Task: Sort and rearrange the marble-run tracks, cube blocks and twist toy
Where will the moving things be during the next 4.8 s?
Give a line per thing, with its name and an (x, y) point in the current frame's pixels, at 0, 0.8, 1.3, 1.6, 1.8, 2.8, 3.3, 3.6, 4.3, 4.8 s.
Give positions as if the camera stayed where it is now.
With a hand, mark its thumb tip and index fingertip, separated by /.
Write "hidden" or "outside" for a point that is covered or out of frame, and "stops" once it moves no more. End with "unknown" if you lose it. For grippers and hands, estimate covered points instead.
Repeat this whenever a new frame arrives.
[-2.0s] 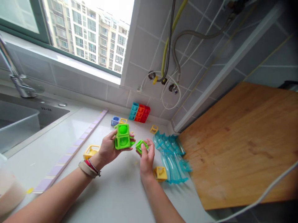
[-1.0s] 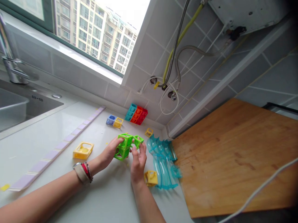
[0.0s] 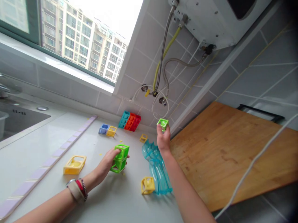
green cube block: (163, 125) (146, 134) stops
green cube block: (122, 151) (124, 152) (128, 154) (129, 159) (131, 160) (156, 173) (153, 175) (154, 174) (152, 181) (152, 181)
green cube block: hidden hidden hidden hidden hidden (125, 159) (122, 152) (120, 150) (117, 147) (115, 146)
green cube block: (118, 165) (119, 166) (119, 168) (117, 174) (119, 174) (114, 158) (107, 151) (106, 149) (104, 147) (99, 146)
left hand: (123, 148)/(125, 150) (124, 149)/(127, 151) (127, 153)/(131, 153) (128, 158)/(135, 160) (128, 159)/(137, 160) (109, 137)/(126, 145) (101, 135)/(119, 138) (98, 135)/(115, 137) (95, 135)/(111, 136) (99, 132)/(108, 134)
right hand: (158, 125)/(159, 122) (145, 133)/(146, 132) (134, 152)/(132, 144) (127, 166)/(127, 152) (128, 167)/(128, 153) (156, 176)/(158, 167) (153, 180)/(155, 171) (155, 180)/(157, 171) (157, 181)/(156, 171) (125, 203)/(120, 201)

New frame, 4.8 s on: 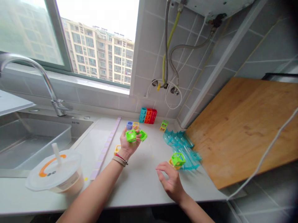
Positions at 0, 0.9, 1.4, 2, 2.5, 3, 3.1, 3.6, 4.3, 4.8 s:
green cube block: (142, 136) (155, 148) (154, 149) (157, 144) (142, 120) (131, 120) (132, 121) (135, 121) (133, 121) (131, 122)
green cube block: (131, 136) (149, 147) (149, 149) (142, 144) (144, 147) (144, 147) (144, 147) (144, 147) (145, 147) (146, 149)
left hand: (129, 127)/(136, 127) (150, 135)/(154, 138) (150, 135)/(154, 139) (142, 131)/(146, 136) (143, 136)/(148, 140) (141, 135)/(148, 140) (141, 135)/(148, 140) (142, 135)/(148, 140) (143, 136)/(149, 141) (146, 138)/(151, 141)
right hand: (159, 172)/(155, 171) (155, 158)/(154, 149) (153, 157)/(151, 151) (154, 155)/(158, 146) (144, 127)/(144, 120) (132, 124)/(133, 119) (132, 125)/(133, 119) (141, 126)/(139, 121) (134, 128)/(137, 118) (133, 128)/(133, 123)

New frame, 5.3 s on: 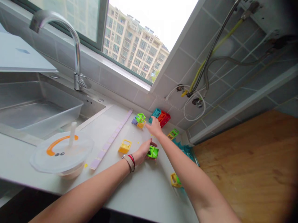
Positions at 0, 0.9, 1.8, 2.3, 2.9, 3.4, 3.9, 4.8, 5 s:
green cube block: (153, 152) (140, 143) (126, 138) stops
red and orange cube cluster: (163, 121) (163, 121) (163, 121) (163, 121) (163, 121) (163, 121) (163, 122) (172, 136) (176, 141)
red cube block: (168, 116) (168, 116) (168, 116) (168, 116) (168, 116) (168, 116) (168, 118) (177, 126) (181, 128)
orange cube block: (163, 113) (163, 113) (163, 113) (163, 113) (163, 113) hidden hidden hidden (172, 132)
teal cube block: (158, 111) (158, 111) (158, 111) (158, 111) (158, 111) hidden hidden hidden (163, 131)
teal cube block: (155, 115) (155, 115) (155, 115) (155, 115) (155, 115) hidden hidden hidden (161, 138)
teal cube block: (152, 120) (152, 120) (152, 120) (152, 120) (152, 120) (152, 120) (151, 120) (156, 137) (158, 143)
left hand: (152, 140)/(156, 146) (150, 134)/(147, 133) (144, 134)/(137, 138) (152, 127)/(147, 126) (165, 126)/(165, 115) (166, 122)/(166, 114) (164, 126)/(165, 119) unknown
right hand: (146, 124)/(150, 117) (169, 146)/(158, 145) (160, 148)/(156, 149) (160, 148)/(156, 149) (153, 149)/(150, 150) (152, 149)/(149, 151) (152, 150)/(149, 151) (150, 150)/(148, 152) (152, 152)/(150, 153)

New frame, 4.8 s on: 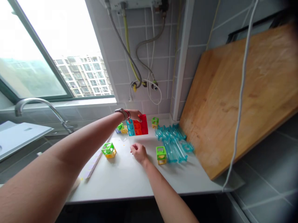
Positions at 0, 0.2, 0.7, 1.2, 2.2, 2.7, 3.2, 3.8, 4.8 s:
red and orange cube cluster: (142, 127) (142, 130) (129, 152) (135, 165) (136, 155) (138, 151) (141, 151) (135, 149) (134, 149)
red cube block: (140, 117) (139, 118) (106, 157) (115, 167) (112, 165) (105, 164) (113, 162) (113, 164) (99, 165)
orange cube block: hidden (134, 125) (112, 165) (119, 176) (117, 171) (113, 170) (119, 170) hidden (109, 171)
teal cube block: hidden (127, 128) (114, 174) (122, 184) (123, 179) (121, 177) (122, 176) (122, 177) (114, 181)
teal cube block: hidden (131, 134) (127, 168) (133, 180) (132, 176) (131, 175) (132, 172) (132, 172) (130, 170)
teal cube block: (134, 135) (133, 139) (135, 166) (138, 182) (134, 178) (135, 175) (137, 173) stops
right hand: (131, 147)/(130, 149) (131, 148)/(131, 150) (140, 168)/(138, 169) (144, 163)/(143, 156) (142, 147)/(135, 150) (146, 143)/(138, 150) (146, 151)/(146, 148) (135, 151)/(141, 146) (132, 169)/(134, 163)

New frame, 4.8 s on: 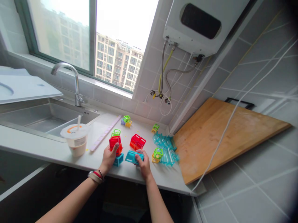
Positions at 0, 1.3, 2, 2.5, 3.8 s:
red cube block: (115, 142) (121, 144) (123, 145) (123, 148) (117, 143)
teal cube block: (118, 160) (121, 160) (121, 161) (124, 163) (121, 160)
teal cube block: (131, 157) (131, 151) (132, 151) (132, 151) (127, 146)
left hand: (118, 143)/(119, 145) (129, 152)/(126, 147) (129, 153)/(126, 149) (129, 157)/(128, 153) (125, 148)/(123, 149)
right hand: (136, 155)/(137, 152) (133, 158)/(135, 151) (141, 152)/(139, 150) (144, 151)/(144, 147) (141, 158)/(145, 151)

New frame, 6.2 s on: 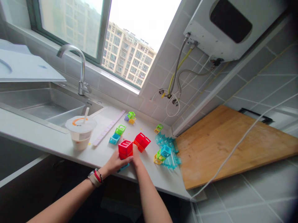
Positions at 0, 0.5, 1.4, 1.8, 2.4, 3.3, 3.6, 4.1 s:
red cube block: (125, 148) (124, 144) (138, 150) (145, 154) (167, 123) (159, 120) (159, 120) hidden
orange cube block: (126, 157) (125, 152) (126, 152) (125, 149) (127, 156) (141, 132) (140, 129) (135, 112)
teal cube block: (124, 167) (122, 166) (122, 167) (124, 162) (124, 168) (138, 144) (136, 145) (132, 145)
left hand: (133, 159)/(129, 159) (132, 151)/(130, 149) (133, 155)/(134, 150) (132, 149)/(129, 145) (132, 160)/(132, 150) (142, 123)/(145, 131) (138, 124)/(145, 130) (138, 128)/(139, 135)
right hand: (124, 146)/(123, 149) (137, 141)/(129, 142) (138, 146)/(129, 145) (148, 157)/(140, 150) (165, 124)/(166, 121) (154, 126)/(152, 124) (144, 134)/(139, 124) (136, 111)/(136, 110)

